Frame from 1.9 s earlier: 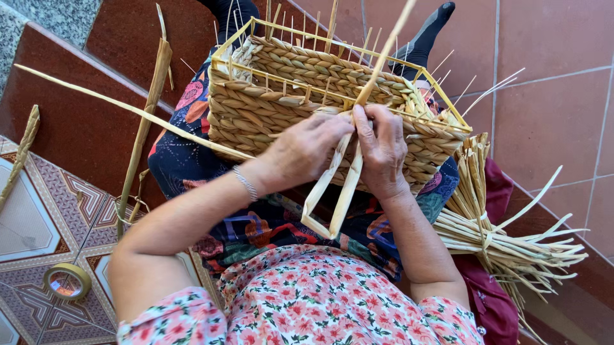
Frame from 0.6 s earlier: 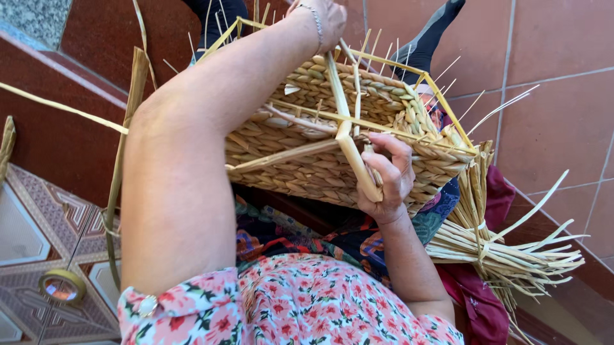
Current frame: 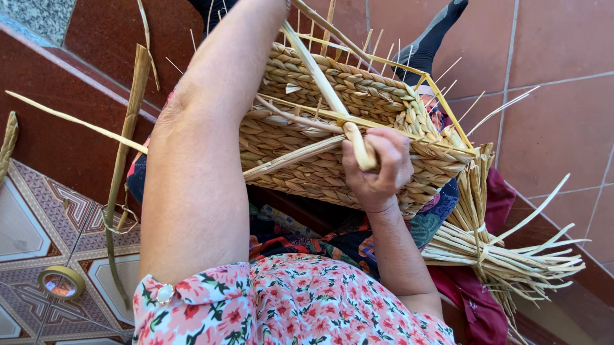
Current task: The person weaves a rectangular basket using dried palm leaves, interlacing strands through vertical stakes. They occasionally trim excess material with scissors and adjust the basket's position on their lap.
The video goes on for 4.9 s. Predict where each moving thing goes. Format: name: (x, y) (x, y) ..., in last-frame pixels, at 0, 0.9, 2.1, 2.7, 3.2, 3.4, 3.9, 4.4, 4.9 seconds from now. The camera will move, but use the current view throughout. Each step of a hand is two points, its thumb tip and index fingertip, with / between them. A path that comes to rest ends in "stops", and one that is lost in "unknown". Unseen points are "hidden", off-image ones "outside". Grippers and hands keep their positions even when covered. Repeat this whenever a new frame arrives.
rectangular woven basket: (331, 129) (329, 127) (337, 119) (338, 113) (348, 106) (348, 103) stops
long dried palm strand: (307, 58) (273, 17) outside (229, 3) (245, 6) (245, 4) (282, 61) (262, 103) (65, 87)
dried palm strand: (139, 148) (195, 158) (194, 127) (207, 128) (146, 114) (139, 110) (182, 121) (190, 112) (222, 120)
left hand: (331, 48)/(323, 35) (351, 102)/(336, 102) (301, 56)/(296, 55) (288, 78)/(290, 63) (308, 64)/(301, 52) (336, 54)/(325, 57) (298, 98)/(293, 93) (266, 170)/(267, 164) (184, 105)/(179, 86)
right hand: (349, 140)/(369, 139) (351, 136)/(364, 131) (365, 98)/(371, 74) (352, 89)/(357, 72) (361, 78)/(367, 62) (360, 77)/(366, 62) (359, 70)/(365, 67) (363, 68)/(372, 68) (363, 82)/(377, 65)

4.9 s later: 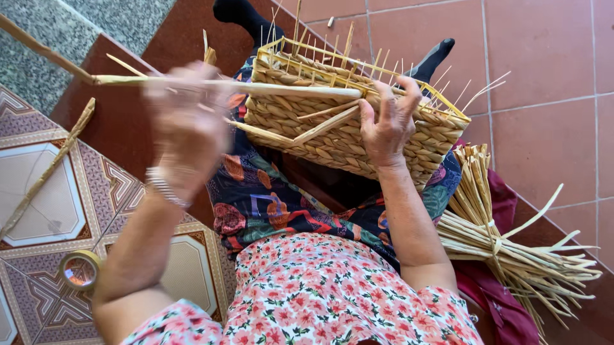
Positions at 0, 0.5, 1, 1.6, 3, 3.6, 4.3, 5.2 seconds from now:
long dried palm strand: (134, 81) (207, 90) (212, 113) (206, 117) (210, 102) (210, 106) (182, 83) (183, 143)
dried palm strand: (245, 127) (226, 69) (263, 58) (219, 97) (214, 47) (213, 93) (176, 70) (204, 130)
left hand: (221, 104)/(221, 87) (327, 106)/(326, 97) (345, 92)/(341, 90) (320, 106)/(328, 87) (338, 107)/(337, 105) (301, 100)/(293, 96) (290, 94)/(292, 87) (324, 114)/(328, 107)
right hand: (364, 101)/(375, 86) (358, 112)/(355, 93) (362, 103)/(363, 91) (349, 110)/(345, 97) (349, 93)/(347, 88) (342, 85)/(345, 87) (336, 100)/(332, 88) (329, 92)/(329, 89)

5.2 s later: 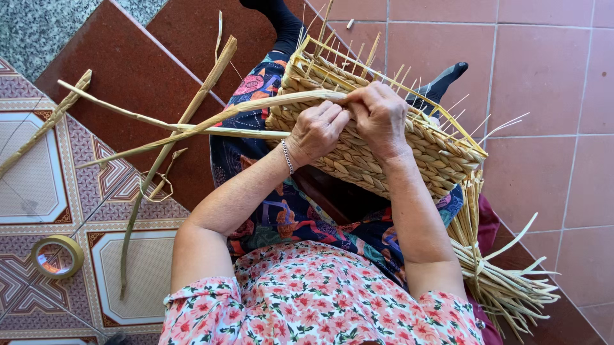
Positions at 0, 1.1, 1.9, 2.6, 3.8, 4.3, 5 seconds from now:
rectangular woven basket: (369, 120) (379, 121) (384, 122) (380, 118) (377, 119) stops
long dried palm strand: (192, 128) (203, 154) (231, 148) (226, 162) (226, 166) (187, 62) (302, 28)
dried palm strand: (216, 118) (221, 105) (227, 81) (228, 83) (225, 85) (208, 85) (218, 113)
left hand: (340, 120)/(346, 113) (312, 126)/(316, 105) (321, 107)/(316, 91) (346, 138)/(349, 106) (354, 123)/(352, 113) (302, 85)/(305, 77) (348, 89)/(347, 84)
right hand: (350, 99)/(351, 96) (363, 103)/(358, 91) (354, 107)/(357, 101) (352, 104)/(356, 100) (358, 111)/(358, 107) (349, 107)/(350, 87) (356, 89)/(356, 83)

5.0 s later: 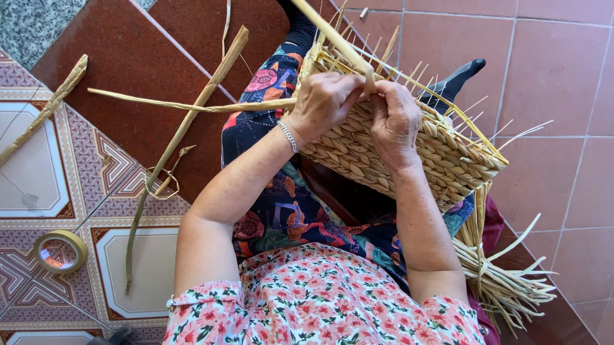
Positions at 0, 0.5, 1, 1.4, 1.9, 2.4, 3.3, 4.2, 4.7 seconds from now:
rectangular woven basket: (389, 125) (386, 122) (384, 123) (388, 125) (387, 128) (389, 127) (404, 138) (393, 130) (390, 126)
long dried palm strand: (317, 19) (245, 14) (207, 79) (221, 51) (182, 91) (215, 50) (222, 37) (262, 11) (207, 54)
dried palm strand: (221, 108) (209, 100) (203, 103) (212, 61) (232, 112) (222, 114) (218, 47) (209, 122) (208, 123)
left hand: (361, 89)/(360, 83) (321, 66)/(323, 49) (302, 103)/(295, 77) (317, 85)/(319, 79) (347, 95)/(346, 90) (320, 62)/(312, 50) (315, 86)/(312, 87) (335, 66)/(328, 41) (312, 68)/(303, 66)
right hand: (371, 90)/(372, 85) (359, 96)/(356, 89) (360, 79)/(354, 77) (354, 91)/(354, 84) (360, 86)/(359, 82) (351, 84)/(353, 82) (352, 102)/(352, 90) (343, 78)/(346, 74) (349, 71)/(354, 68)

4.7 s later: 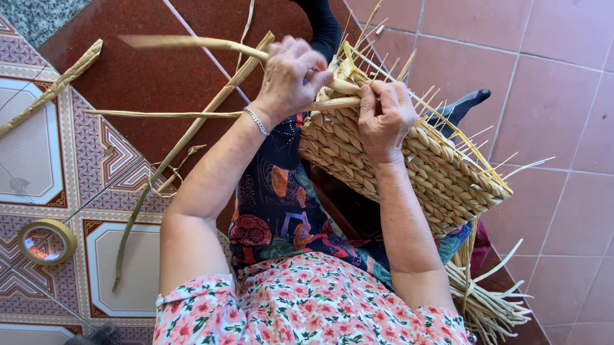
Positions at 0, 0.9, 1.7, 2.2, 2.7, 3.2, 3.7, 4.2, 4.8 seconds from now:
rectangular woven basket: (398, 144) (403, 149) (402, 150) (405, 153) (405, 154) (408, 162) (407, 163) (401, 152) (396, 149)
long dried palm strand: (225, 44) (311, 150) (300, 163) (300, 151) (351, 145) (300, 38) (277, 32) (290, 35) (248, 72)
dried palm strand: (216, 115) (223, 63) (236, 127) (287, 124) (301, 117) (266, 133) (265, 135) (261, 128) (267, 139)
left hand: (328, 75)/(319, 72) (314, 97)/(322, 81) (339, 95)/(351, 77) (356, 78)/(359, 81) (339, 54)/(335, 58) outside/(256, 4) unknown
right hand: (365, 84)/(372, 82) (345, 119)/(363, 118) (357, 119)/(358, 113) (354, 125)/(354, 99) (370, 121)/(380, 125) (369, 107)/(379, 114) (358, 115)/(384, 97) (369, 99)/(379, 74) (355, 100)/(366, 83)

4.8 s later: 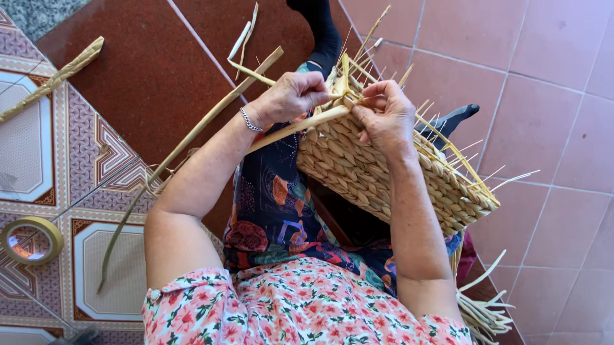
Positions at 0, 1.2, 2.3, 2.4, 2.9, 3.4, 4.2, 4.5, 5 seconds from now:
rectangular woven basket: (393, 153) (376, 143) (377, 187) (377, 187) (371, 189) (372, 191) (376, 196) (384, 207) (393, 208)
long dried palm strand: (254, 75) (415, 39) (310, 323) (281, 287) (268, 285) (278, 311) (269, 302) (313, 144) (423, 170)
dried palm strand: (269, 140) (336, 41) (408, 128) (305, 123) (491, 150) (323, 117) (293, 228) (314, 226) (320, 217)
left hand: (330, 97)/(326, 98) (287, 82)/(285, 68) (319, 179)/(315, 164) (355, 184)/(357, 176) (448, 199)/(445, 190) (405, 166)/(402, 153) (371, 291)/(389, 264) (375, 207)/(375, 171) (429, 122)/(462, 105)
right hand: (355, 106)/(366, 90) (437, 99)/(460, 110) (472, 197)/(476, 190) (464, 195)/(472, 189) (471, 187)/(473, 185) (443, 194)/(449, 192) (437, 208)/(445, 210) (412, 239)/(432, 227) (407, 241)/(429, 254)

